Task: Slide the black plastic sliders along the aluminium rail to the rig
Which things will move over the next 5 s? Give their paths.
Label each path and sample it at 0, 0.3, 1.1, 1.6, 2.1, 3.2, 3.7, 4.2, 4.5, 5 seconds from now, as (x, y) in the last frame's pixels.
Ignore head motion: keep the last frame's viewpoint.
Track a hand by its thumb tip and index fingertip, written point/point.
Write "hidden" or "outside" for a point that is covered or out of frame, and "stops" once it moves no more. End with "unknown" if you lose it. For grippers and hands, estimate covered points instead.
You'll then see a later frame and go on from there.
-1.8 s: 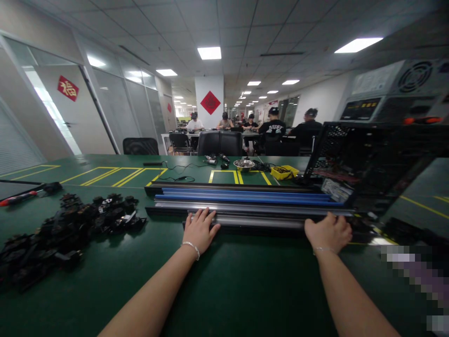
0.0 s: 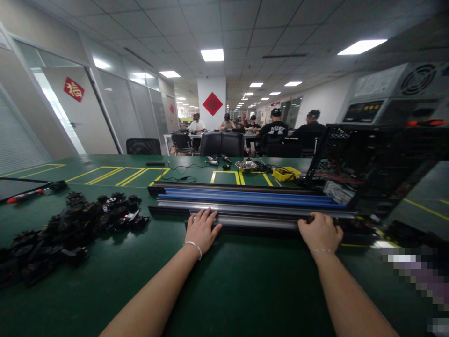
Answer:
black plastic slider: (311, 220) (308, 220) (302, 219) (296, 219) (291, 220) (278, 220) (269, 220) (260, 220) (256, 220) (253, 220)
right hand: (305, 220)/(311, 216) (302, 220)/(308, 214) (297, 220)/(301, 214) (291, 219)/(294, 214) (285, 219)/(288, 213) (272, 220)/(274, 214) (267, 224)/(265, 215) (263, 226)/(261, 217) (261, 228)/(259, 219) (259, 230)/(255, 219)

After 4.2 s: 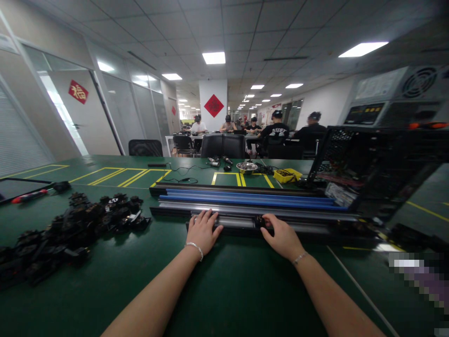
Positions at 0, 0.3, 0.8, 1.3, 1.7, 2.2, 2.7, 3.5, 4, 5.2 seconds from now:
black plastic slider: (261, 222) (257, 222) (253, 222) (250, 222) (248, 222) (245, 222) (243, 221) (241, 219) (230, 219) (207, 217)
left hand: (220, 226)/(218, 214) (221, 226)/(218, 214) (221, 226)/(218, 214) (221, 226)/(218, 214) (221, 226)/(218, 214) (220, 227)/(218, 214) (234, 247)/(240, 225) (246, 240)/(249, 221) (234, 239)/(239, 220) (208, 237)/(215, 217)
right hand: (264, 228)/(262, 219) (262, 230)/(260, 221) (260, 232)/(256, 220) (258, 233)/(254, 220) (255, 233)/(252, 219) (251, 233)/(248, 219) (247, 236)/(246, 219) (253, 239)/(249, 217) (253, 238)/(249, 220) (254, 238)/(250, 222)

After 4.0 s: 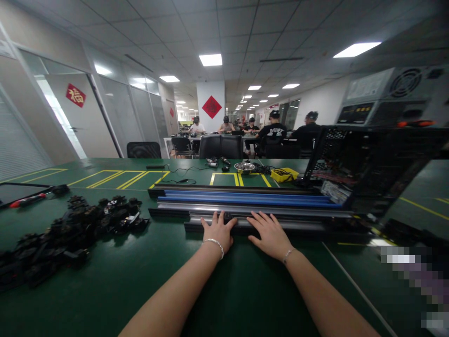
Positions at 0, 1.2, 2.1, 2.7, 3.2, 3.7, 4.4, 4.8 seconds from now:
black plastic slider: (228, 218) (205, 217) (192, 216) (186, 216) (145, 219) hidden hidden hidden
left hand: (231, 238)/(236, 219) (206, 237)/(213, 217) (193, 235)/(200, 216) (189, 233)/(195, 216) (163, 224)/(161, 213) (160, 215)/(155, 204) (221, 229)/(220, 214) (222, 229)/(220, 214)
right hand: (250, 237)/(246, 219) (251, 236)/(248, 221) (252, 236)/(248, 222) (252, 236)/(248, 222) (252, 236)/(248, 221) (251, 235)/(248, 222) (323, 221)/(341, 218) (321, 220)/(329, 217)

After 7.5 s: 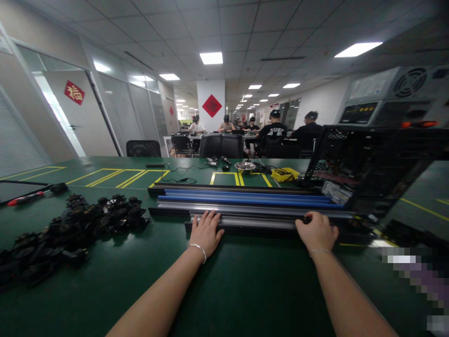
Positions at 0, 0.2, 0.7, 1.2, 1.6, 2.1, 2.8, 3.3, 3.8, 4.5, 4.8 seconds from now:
black plastic slider: (307, 220) (306, 220) (303, 220) (298, 220) (294, 220) (291, 220) (282, 220) (278, 220) (274, 221) (267, 221) (264, 221)
right hand: (302, 220)/(306, 216) (300, 221)/(305, 216) (296, 221)/(300, 216) (292, 220)/(296, 215) (289, 220)/(292, 215) (286, 220)/(288, 215) (277, 220)/(279, 214) (275, 220)/(276, 215) (272, 222)/(271, 215) (267, 225)/(262, 214) (266, 225)/(261, 213)

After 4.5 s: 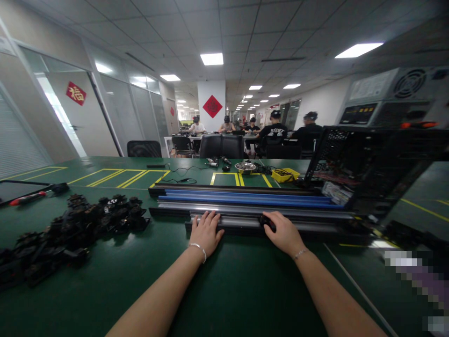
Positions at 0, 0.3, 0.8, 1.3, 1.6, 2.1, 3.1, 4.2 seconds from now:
black plastic slider: (267, 222) (264, 221) (261, 221) (258, 221) (255, 221) (251, 221) (241, 220) (234, 219)
right hand: (267, 225)/(262, 214) (266, 226)/(261, 214) (265, 226)/(259, 214) (263, 228)/(257, 213) (262, 229)/(255, 215) (258, 232)/(252, 216) (257, 237)/(245, 218) (254, 235)/(251, 222)

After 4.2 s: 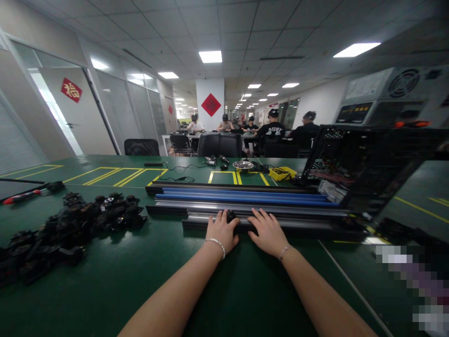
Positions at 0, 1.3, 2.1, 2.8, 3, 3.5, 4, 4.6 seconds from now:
black plastic slider: (231, 216) (216, 216) (205, 216) (196, 215) (193, 214) (191, 214) (183, 213) (123, 209)
left hand: (238, 237)/(239, 219) (221, 234)/(223, 217) (208, 232)/(210, 216) (200, 231)/(202, 216) (197, 230)/(200, 215) (195, 229)/(198, 216) (189, 225)/(188, 216) (137, 211)/(135, 206)

